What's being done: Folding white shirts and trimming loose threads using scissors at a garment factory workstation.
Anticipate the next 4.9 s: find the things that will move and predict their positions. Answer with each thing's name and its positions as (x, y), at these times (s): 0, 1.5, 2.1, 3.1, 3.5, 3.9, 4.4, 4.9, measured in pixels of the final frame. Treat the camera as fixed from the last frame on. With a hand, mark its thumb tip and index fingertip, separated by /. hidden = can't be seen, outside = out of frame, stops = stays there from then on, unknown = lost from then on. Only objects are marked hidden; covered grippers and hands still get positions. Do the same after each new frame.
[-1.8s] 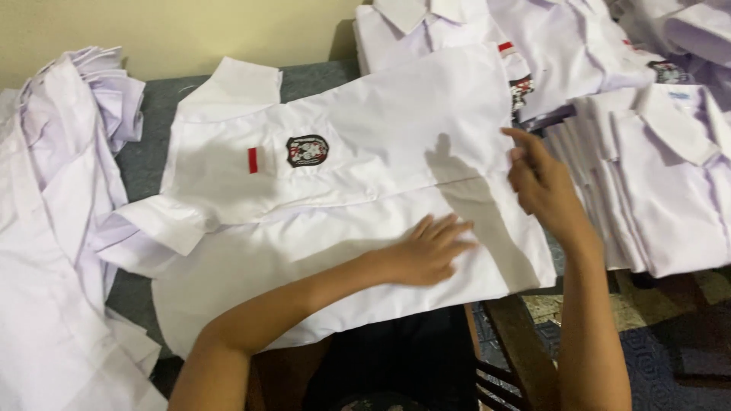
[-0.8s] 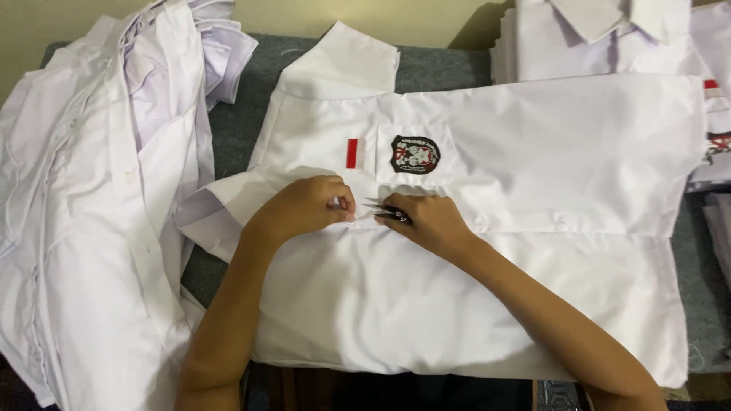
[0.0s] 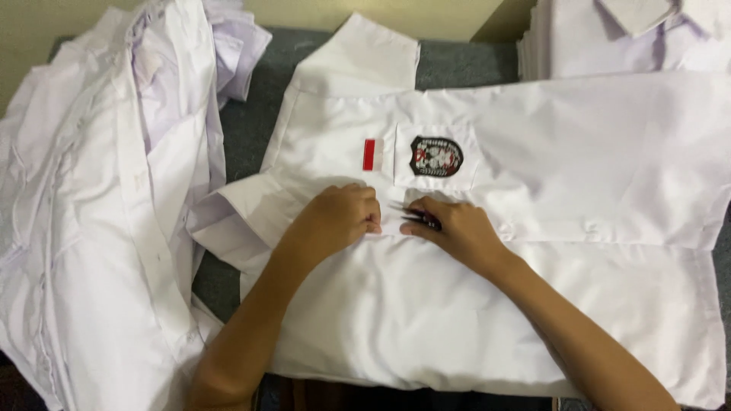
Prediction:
small black thread snips: (418, 217) (401, 228) (394, 226) stops
left hand: (375, 228)/(369, 225) (369, 217)/(368, 222) (373, 208)/(374, 209) (369, 210)/(375, 209) stops
right hand: (406, 231)/(410, 208) (398, 237)/(401, 224) (396, 238)/(395, 222) stops

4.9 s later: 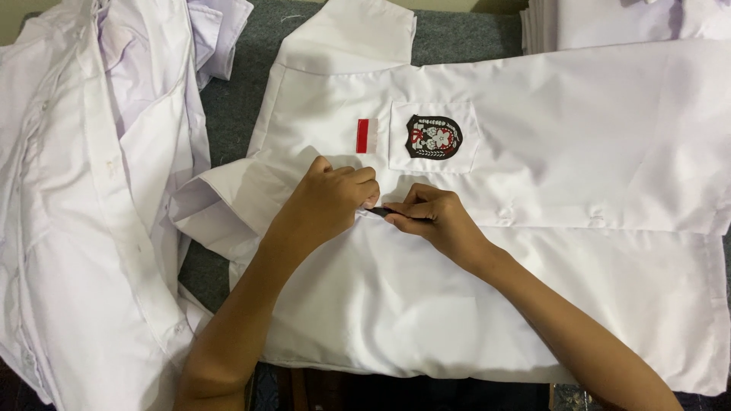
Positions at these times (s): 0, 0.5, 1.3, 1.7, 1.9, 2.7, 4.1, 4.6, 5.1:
small black thread snips: (388, 212) (400, 202) (488, 121) (481, 125) (474, 134) (475, 141) (438, 84) (442, 76) (433, 86)
left hand: (358, 195)/(365, 199) (360, 180)/(355, 184) (220, 129)/(227, 128) (230, 122)/(234, 95) (294, 129)/(310, 99) (344, 109)/(341, 110) (366, 115)/(372, 112) (382, 117)/(383, 114) (377, 118)/(375, 113)
right hand: (392, 222)/(386, 209) (396, 211)/(400, 207) (491, 129)/(490, 125) (489, 129)/(480, 137) (477, 132)/(476, 158) (463, 143)/(464, 158) (418, 96)/(421, 89) (423, 73)/(420, 75) (416, 92)/(414, 83)

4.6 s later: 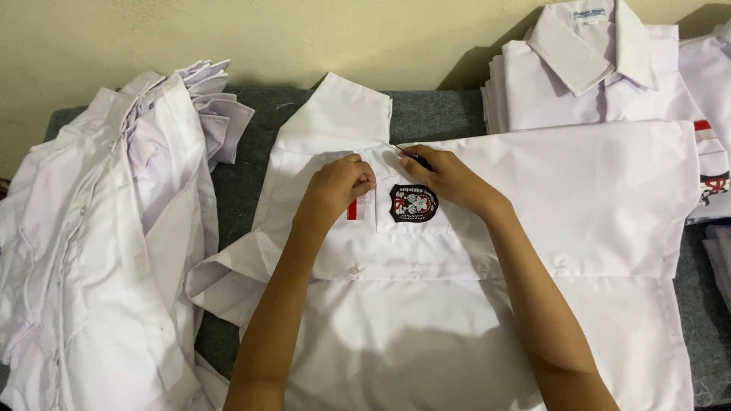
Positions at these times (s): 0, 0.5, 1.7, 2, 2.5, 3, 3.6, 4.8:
small black thread snips: (416, 159) (408, 169) (397, 172) (395, 172) (393, 168) stops
left hand: (369, 186)/(370, 183) (365, 189)/(363, 183) (363, 214)/(370, 201) (361, 186)/(366, 181) (365, 183)/(368, 180) (373, 187)/(374, 180) (370, 184)/(369, 181) (228, 160)/(223, 165)
right hand: (398, 160)/(398, 155) (394, 177)/(393, 164) (387, 182)/(383, 169) (391, 181)/(385, 168) (391, 175)/(391, 166) (385, 171)/(386, 167) stops

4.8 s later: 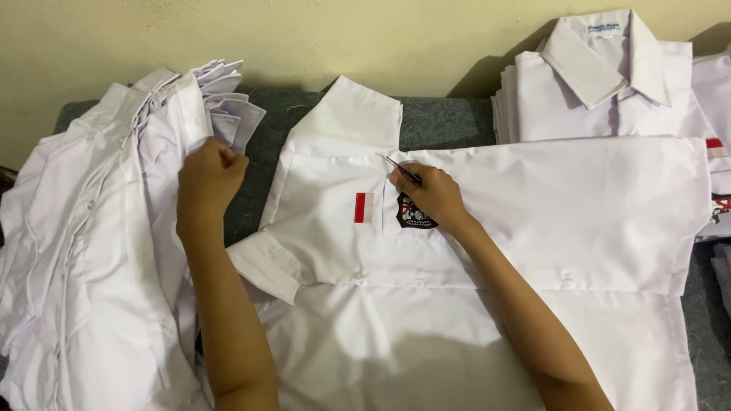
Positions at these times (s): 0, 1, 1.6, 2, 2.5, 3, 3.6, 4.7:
white shirt with crest pocket: (453, 276) (453, 276) (453, 276) (453, 276) (453, 276) (453, 276) (453, 276) (466, 292)
small black thread snips: (405, 172) (415, 166) (502, 138) (699, 114) (695, 207) (691, 294) hidden (670, 345)
left hand: (237, 161)/(232, 165) (344, 191)/(327, 149) (343, 194)/(326, 146) (332, 195)/(327, 156) (449, 225)/(445, 187) (469, 248)/(462, 201) (468, 248)/(465, 203) (584, 336)/(583, 346)
right hand: (395, 181)/(394, 176) (404, 178)/(413, 167) (482, 155)/(490, 152) (639, 121)/(650, 129) (547, 211)/(531, 201) (638, 291)/(634, 285) (687, 303)/(701, 314) (684, 332)/(679, 333)

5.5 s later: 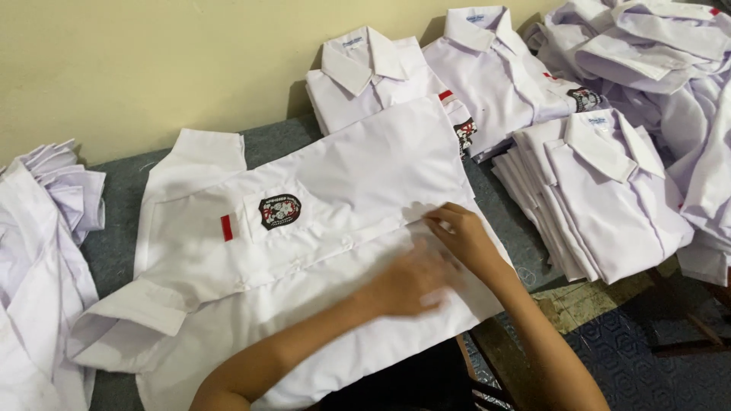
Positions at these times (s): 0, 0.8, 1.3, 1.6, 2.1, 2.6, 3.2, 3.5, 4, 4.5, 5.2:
white shirt with crest pocket: (320, 255) (320, 255) (317, 248) (313, 245) stops
left hand: (449, 300)/(454, 276) (255, 243)/(263, 235) (292, 258)/(287, 259) (290, 258)/(288, 256) (286, 246)/(291, 255) (292, 255)/(291, 252) (286, 247)/(289, 248) stops
right hand: (427, 224)/(423, 218) (413, 187)/(413, 177) (299, 261)/(303, 255) (296, 252)/(303, 249) (302, 260)/(306, 260) stops

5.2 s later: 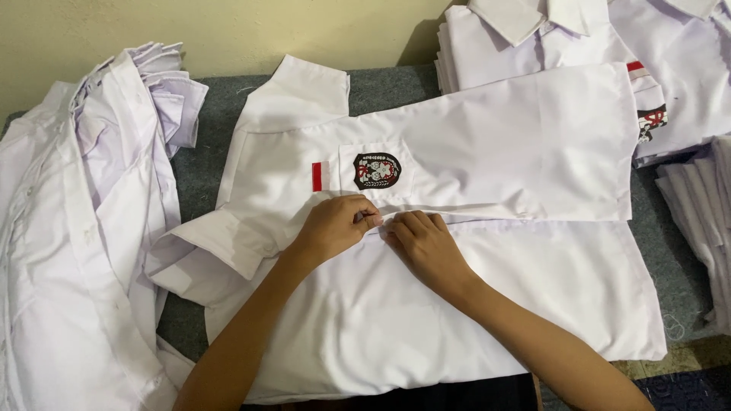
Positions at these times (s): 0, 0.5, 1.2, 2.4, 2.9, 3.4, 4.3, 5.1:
left hand: (377, 217)/(378, 219) (377, 219)/(377, 221) (377, 220)/(378, 222) (377, 231)/(373, 230) (374, 235)/(371, 233) (377, 234)/(366, 234) (374, 241)/(356, 244) (368, 241)/(347, 250)

